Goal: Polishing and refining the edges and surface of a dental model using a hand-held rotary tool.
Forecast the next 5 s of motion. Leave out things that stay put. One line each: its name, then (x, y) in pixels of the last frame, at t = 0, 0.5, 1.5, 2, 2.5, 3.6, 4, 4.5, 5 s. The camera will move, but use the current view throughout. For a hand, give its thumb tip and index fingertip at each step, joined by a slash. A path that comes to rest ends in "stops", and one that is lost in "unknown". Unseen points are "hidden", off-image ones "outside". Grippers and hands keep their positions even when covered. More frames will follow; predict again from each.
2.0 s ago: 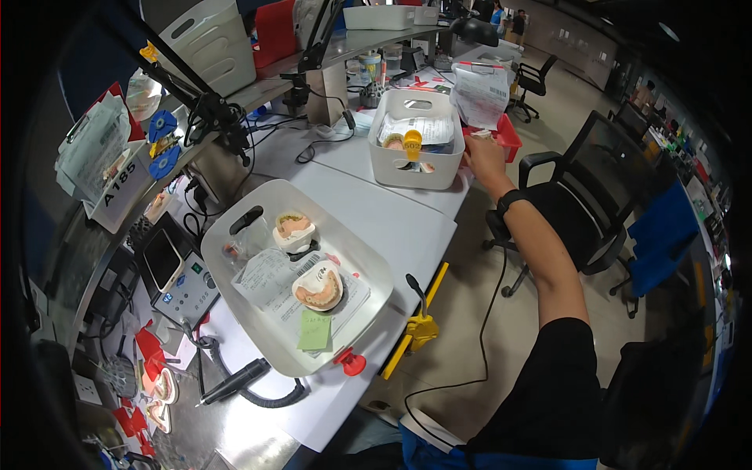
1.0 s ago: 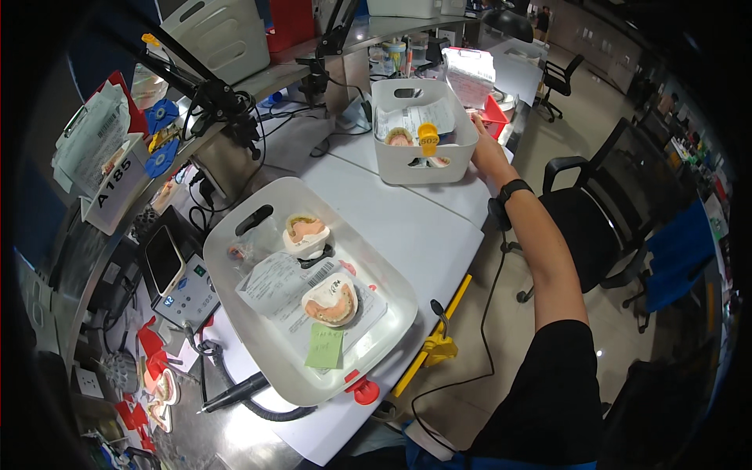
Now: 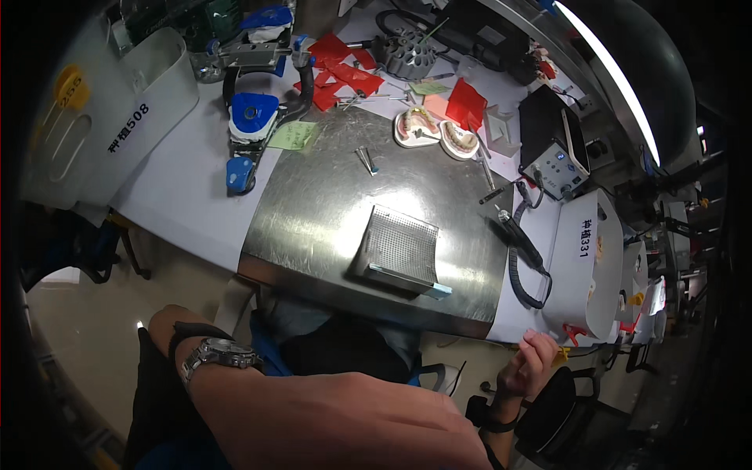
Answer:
white bin labelled 178: hidden hidden hidden hidden hidden hidden hidden (36, 232) (272, 238)
left hand: outside (257, 452)/(269, 454) (438, 318)/(474, 310) unknown
right hand: (526, 348)/(526, 343) (497, 307)/(493, 303) (471, 292)/(475, 279) (472, 294)/(482, 285) (472, 287)/(479, 278) (481, 285)/(479, 273) (479, 283)/(477, 273) (496, 312)/(497, 301) (491, 319)/(489, 313)

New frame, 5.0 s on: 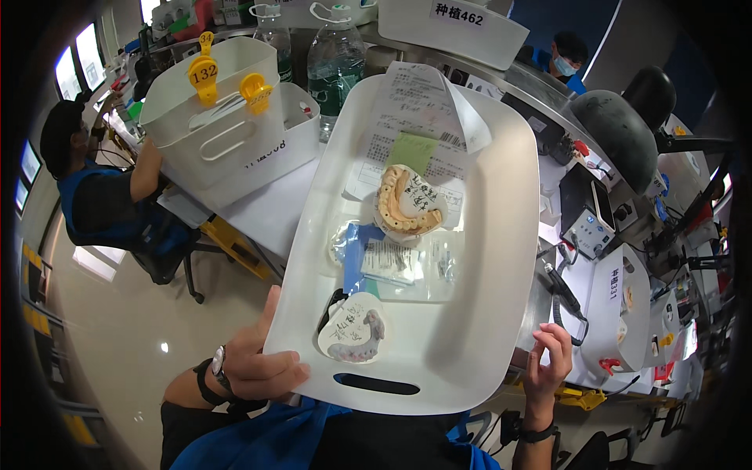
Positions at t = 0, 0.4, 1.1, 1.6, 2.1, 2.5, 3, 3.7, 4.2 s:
white bin labelled 178: (411, 247) (431, 269) (458, 287) (483, 297) (479, 302) (464, 299) (483, 307) (614, 344) (651, 304)
dental model with full-arch teeth: (409, 204) (409, 204) (409, 204) (409, 204) (409, 204) (409, 204) (461, 282) (467, 212) (458, 215)
left hand: (297, 356)/(300, 363) (308, 371)/(312, 377) (333, 380)/(344, 391) (378, 392)/(387, 398) (394, 399)/(401, 405) (416, 370)/(422, 328) (447, 300)/(488, 268) (489, 293)/(567, 199) (471, 240)/(488, 199)
right hand: (541, 343)/(541, 333) (537, 341)/(534, 333) (502, 390)/(547, 341) (502, 429)/(505, 382) (531, 417)/(491, 390) (518, 419)/(499, 377) (526, 417)/(512, 361) (647, 435)/(632, 405) (680, 345)/(663, 340)

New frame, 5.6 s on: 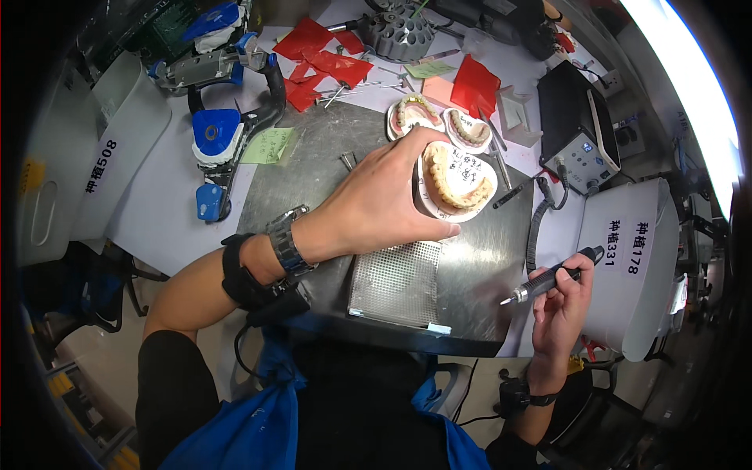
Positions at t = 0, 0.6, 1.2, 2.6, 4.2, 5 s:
dental model with full-arch teeth: (455, 181) (425, 174) (433, 182) (435, 213) (430, 213) (444, 206)
black rotary handpiece: (555, 276) (527, 195) (435, 169) (417, 178) (519, 211) (526, 216)
left hand: (449, 226)/(445, 145) (454, 212)/(438, 153) (437, 197)/(448, 148) (421, 234)/(438, 141) (425, 197)/(442, 178) (416, 253)/(443, 127)
right hand: (562, 268)/(564, 259) (589, 198)/(586, 161) (491, 213)/(517, 187) (448, 227)/(473, 194) (463, 251)/(496, 198) (480, 235)/(522, 221)

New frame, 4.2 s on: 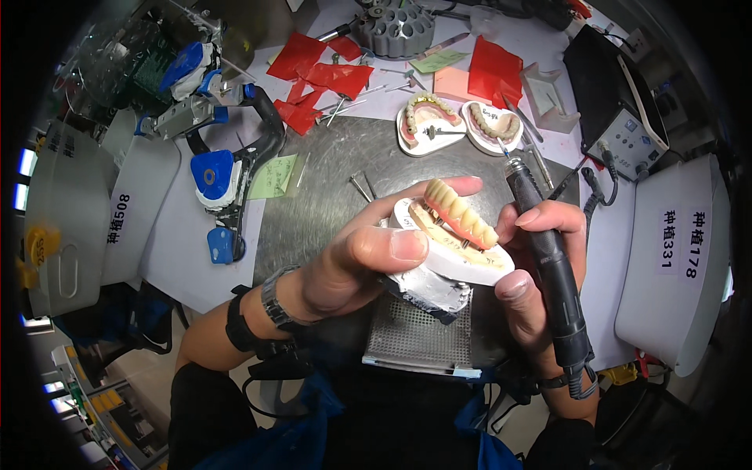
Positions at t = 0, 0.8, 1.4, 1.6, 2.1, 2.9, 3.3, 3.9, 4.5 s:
dental model with full-arch teeth: (449, 243) (464, 233) (453, 216) (458, 199) (462, 208) (479, 217) stops
black rotary handpiece: (550, 261) (569, 274) (556, 256) (570, 248) (564, 244) (536, 111) (520, 132) (495, 153) (578, 168)
left hand: (421, 241)/(467, 190) (439, 287)/(445, 134) (455, 259)/(447, 161) (469, 246)/(447, 160) (464, 256)/(463, 150) (518, 57)/(512, 40) (537, 65)/(557, 93) (415, 40)/(445, 59) unknown
right hand: (488, 291)/(530, 213) (513, 264)/(563, 245) (518, 217)/(529, 190) (541, 199)/(558, 160) (531, 205)/(555, 156) (537, 255)/(578, 239) (506, 173)/(535, 145) (490, 201)/(489, 210) (528, 184)/(528, 224)

